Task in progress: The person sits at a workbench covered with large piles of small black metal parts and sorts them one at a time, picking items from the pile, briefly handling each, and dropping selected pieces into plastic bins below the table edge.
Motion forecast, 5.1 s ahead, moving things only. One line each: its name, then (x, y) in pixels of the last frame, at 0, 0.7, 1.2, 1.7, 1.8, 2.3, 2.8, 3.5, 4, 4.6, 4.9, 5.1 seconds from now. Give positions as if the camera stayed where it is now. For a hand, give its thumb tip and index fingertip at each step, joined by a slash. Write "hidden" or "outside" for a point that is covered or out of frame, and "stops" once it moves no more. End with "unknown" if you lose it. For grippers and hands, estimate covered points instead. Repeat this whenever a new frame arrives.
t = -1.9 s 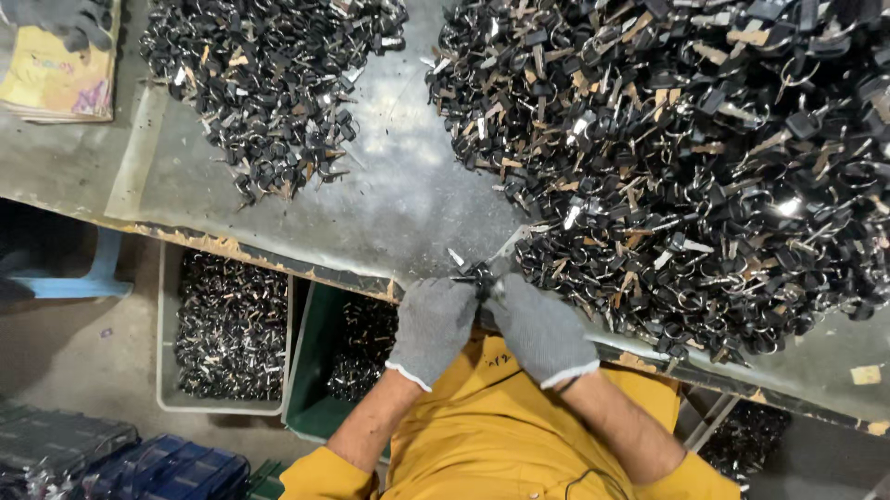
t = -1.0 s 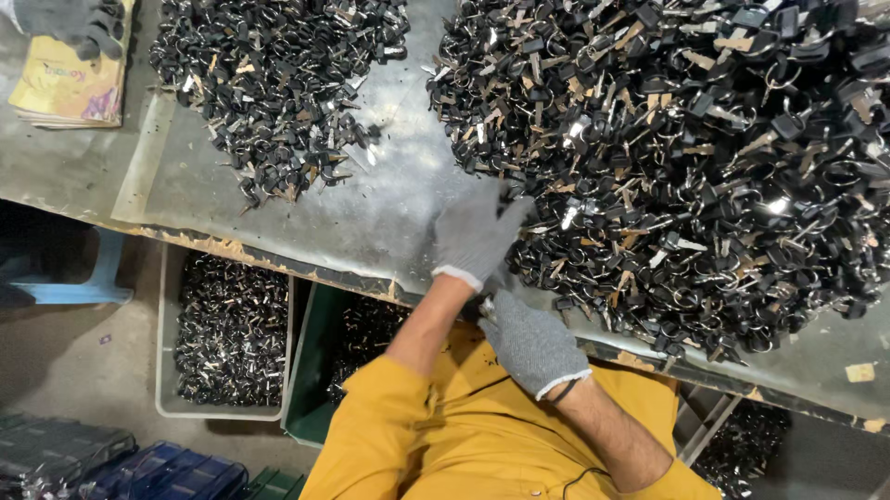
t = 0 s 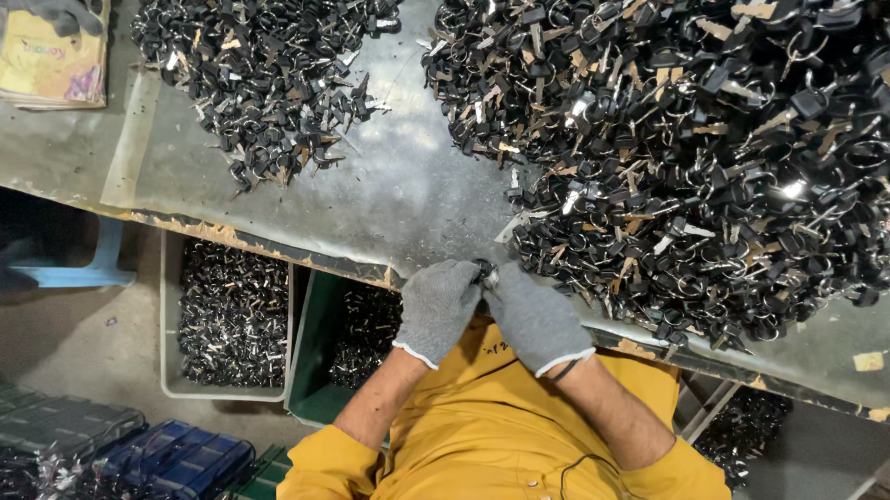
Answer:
small metal hand tool: (492, 279) (507, 289) (500, 282) (503, 286) (501, 285) (498, 297) (495, 276) (509, 282) (506, 286) (503, 290) (502, 292) (491, 293)
black-headed keys on ring: hidden hidden hidden hidden hidden (481, 273) (487, 259) (495, 262) (494, 269) (494, 280) (412, 222) hidden
left hand: (476, 284)/(475, 273) (478, 291)/(473, 290) (479, 293)/(472, 295) (478, 291)/(476, 283) (478, 295)/(478, 286) (459, 266)/(484, 239) (479, 275)/(473, 266) (484, 279)/(479, 254) (473, 279)/(489, 264) (479, 292)/(475, 291) (439, 252)/(438, 251) (494, 210)/(515, 187)
right hand: (491, 297)/(506, 257) (509, 302)/(525, 297) (495, 300)/(509, 284) (501, 303)/(504, 277) (503, 298)/(517, 276) (496, 316)/(509, 269) (492, 296)/(510, 283) (508, 301)/(525, 295) (512, 299)/(513, 263) (504, 310)/(515, 301) (498, 310)/(506, 261) (488, 308)/(497, 285)

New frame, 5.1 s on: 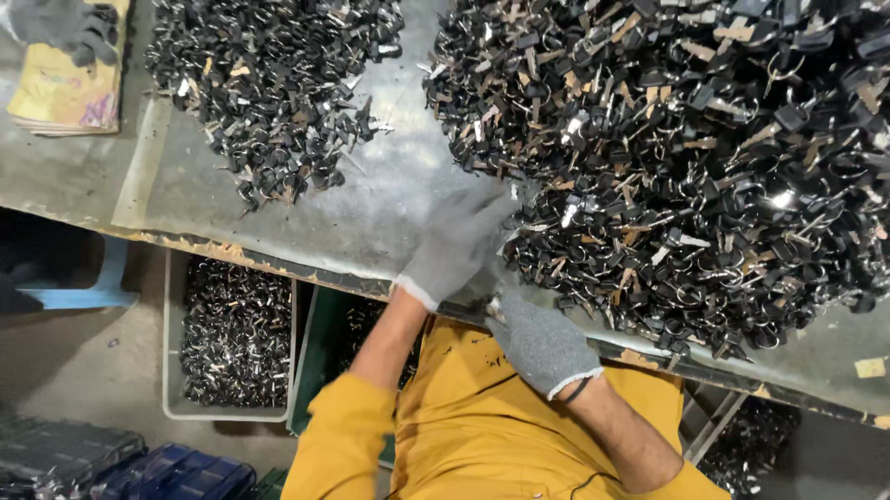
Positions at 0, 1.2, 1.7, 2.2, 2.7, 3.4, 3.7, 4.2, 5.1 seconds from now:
small metal hand tool: (494, 307) (508, 295) (502, 298) (497, 300) (503, 303) (510, 307) (503, 313) (492, 324) (498, 289)
black-headed keys on ring: (515, 197) (485, 273) (491, 275) (492, 275) (499, 282) (500, 284) (502, 289) hidden hidden
left hand: (495, 225)/(515, 202) (484, 292)/(479, 275) (473, 291)/(482, 266) (477, 302)/(477, 293) (486, 306)/(477, 309) (486, 304)/(481, 304) (486, 311)/(479, 313) (493, 286)/(491, 261) (476, 297)/(480, 291)
right hand: (491, 322)/(500, 299) (501, 311)/(522, 304) (510, 312)/(514, 278) (493, 314)/(510, 292) (516, 316)/(522, 315) (520, 323)/(525, 278) (517, 309)/(518, 285) (495, 345)/(510, 330) (503, 302)/(519, 296)

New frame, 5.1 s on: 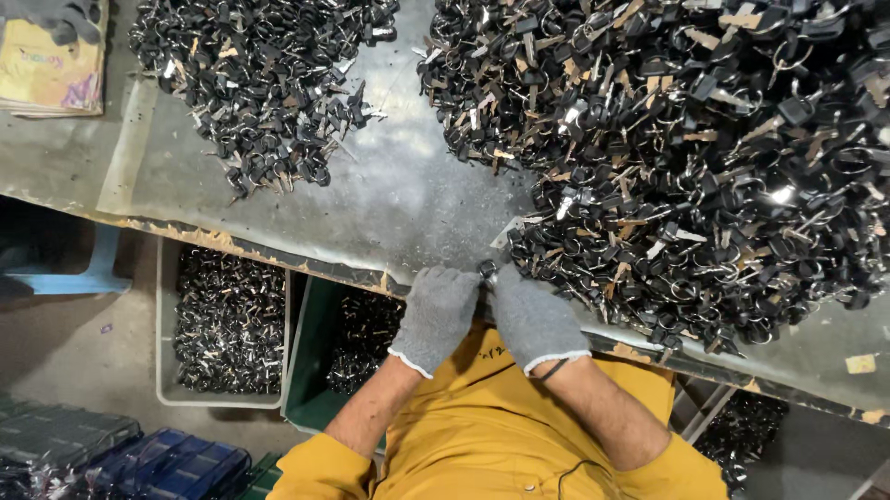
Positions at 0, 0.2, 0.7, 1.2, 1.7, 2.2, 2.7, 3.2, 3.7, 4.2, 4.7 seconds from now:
small metal hand tool: (492, 281) (495, 277) (488, 297) (501, 291) (501, 307) (502, 321) (494, 291) (497, 287) stops
black-headed keys on ring: (488, 269) (484, 266) (492, 275) (418, 221) hidden hidden hidden hidden hidden hidden hidden
black-headed keys on ring: hidden hidden hidden hidden (512, 272) (509, 282) (487, 272) (489, 269) (489, 274) (491, 267) (492, 275)
left hand: (469, 288)/(474, 282) (471, 287)/(470, 285) (474, 300)/(469, 304) (440, 253)/(436, 254) (483, 272)/(513, 248) (490, 285)/(507, 267) (472, 294)/(473, 283) (475, 295)/(476, 282) (473, 288)/(476, 275) stops
right hand: (497, 294)/(513, 288) (489, 291)/(507, 289) (504, 298)/(510, 264) (496, 308)/(515, 286) (498, 323)/(516, 313) (501, 339)/(512, 314) (492, 308)/(501, 261) (507, 296)/(514, 296) (500, 301)/(511, 280) (495, 291)/(515, 284) (498, 302)/(511, 299)

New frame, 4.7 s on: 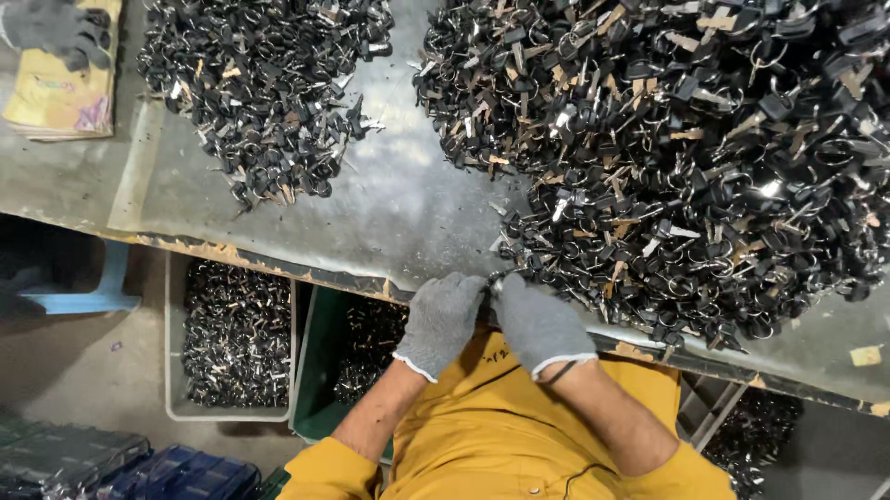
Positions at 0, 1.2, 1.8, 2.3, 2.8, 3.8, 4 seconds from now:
small metal hand tool: (496, 286) (493, 303) (498, 298) (495, 309) (503, 296) (506, 310) (511, 302)
left hand: (476, 293)/(481, 284) (480, 308)/(474, 311) (475, 305)/(470, 299) (475, 297)/(467, 300) (480, 304)/(470, 305) (476, 273)/(486, 249) (481, 295)/(466, 258)
right hand: (500, 306)/(513, 303) (494, 319)/(510, 313) (499, 316)/(510, 294) (518, 308)/(521, 289) (504, 311)/(521, 295) (503, 328)/(514, 278) (506, 319)/(511, 261)

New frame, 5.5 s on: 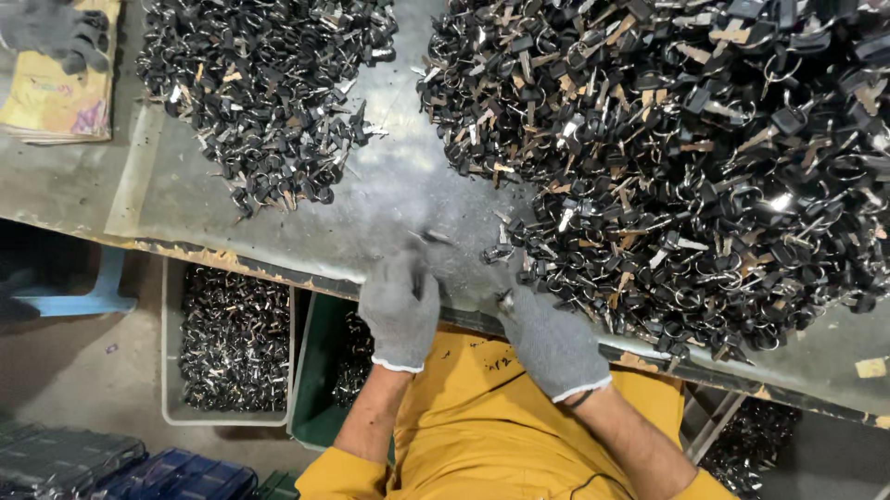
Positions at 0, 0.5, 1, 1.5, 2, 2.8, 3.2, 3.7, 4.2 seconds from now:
small metal hand tool: (506, 300) (513, 302) (517, 296) (513, 293) (508, 289) (501, 282) (500, 284) (499, 285) (505, 302)
black-headed keys on ring: hidden (506, 278) (489, 275) (492, 276) (494, 273) (495, 269) (495, 271) (489, 266) (495, 292)
left hand: (426, 270)/(421, 265) (487, 287)/(497, 260) (486, 297)/(473, 263) (475, 299)/(479, 286) (485, 294)/(479, 290) (482, 293)/(486, 280) (476, 298)/(490, 279) (474, 288)/(477, 263) (479, 296)/(475, 289)
right hand: (508, 313)/(524, 269) (509, 316)/(519, 292) (511, 315)/(529, 304) (507, 306)/(512, 303) (502, 306)/(521, 297) (502, 300)/(517, 292) (505, 300)/(519, 300) (497, 299)/(513, 302) (512, 325)/(525, 290)

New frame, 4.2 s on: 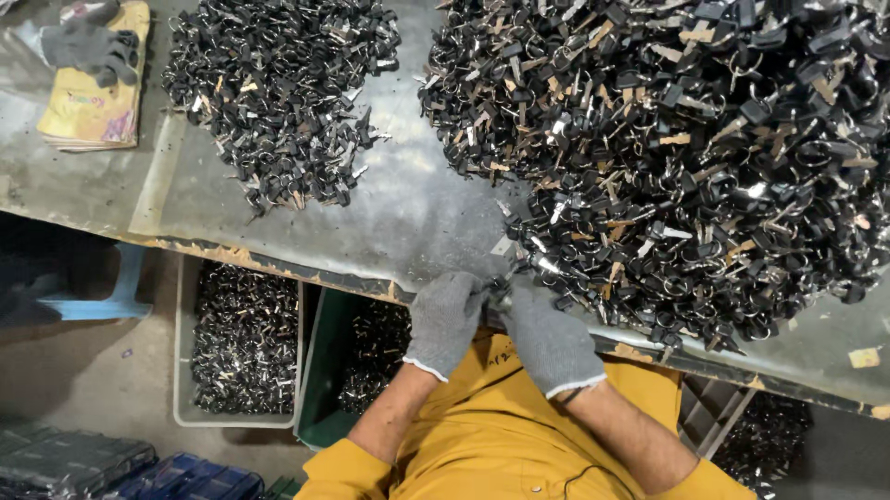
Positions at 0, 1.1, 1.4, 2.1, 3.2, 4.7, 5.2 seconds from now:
black-headed keys on ring: hidden (490, 283) (492, 277) (488, 287) (347, 211) stops
black-headed keys on ring: hidden hidden hidden hidden (522, 270) (502, 298) hidden
left hand: (479, 292)/(475, 286) (495, 290)/(494, 277) (481, 299)/(478, 287) (477, 300)/(472, 300) (523, 282)/(517, 260) (486, 302)/(493, 278) (495, 285)/(487, 262)
right hand: (511, 322)/(525, 288) (501, 326)/(510, 269) (506, 322)/(513, 286) (509, 317)/(512, 269) (503, 330)/(517, 314) (508, 330)/(519, 303) (512, 325)/(528, 298)

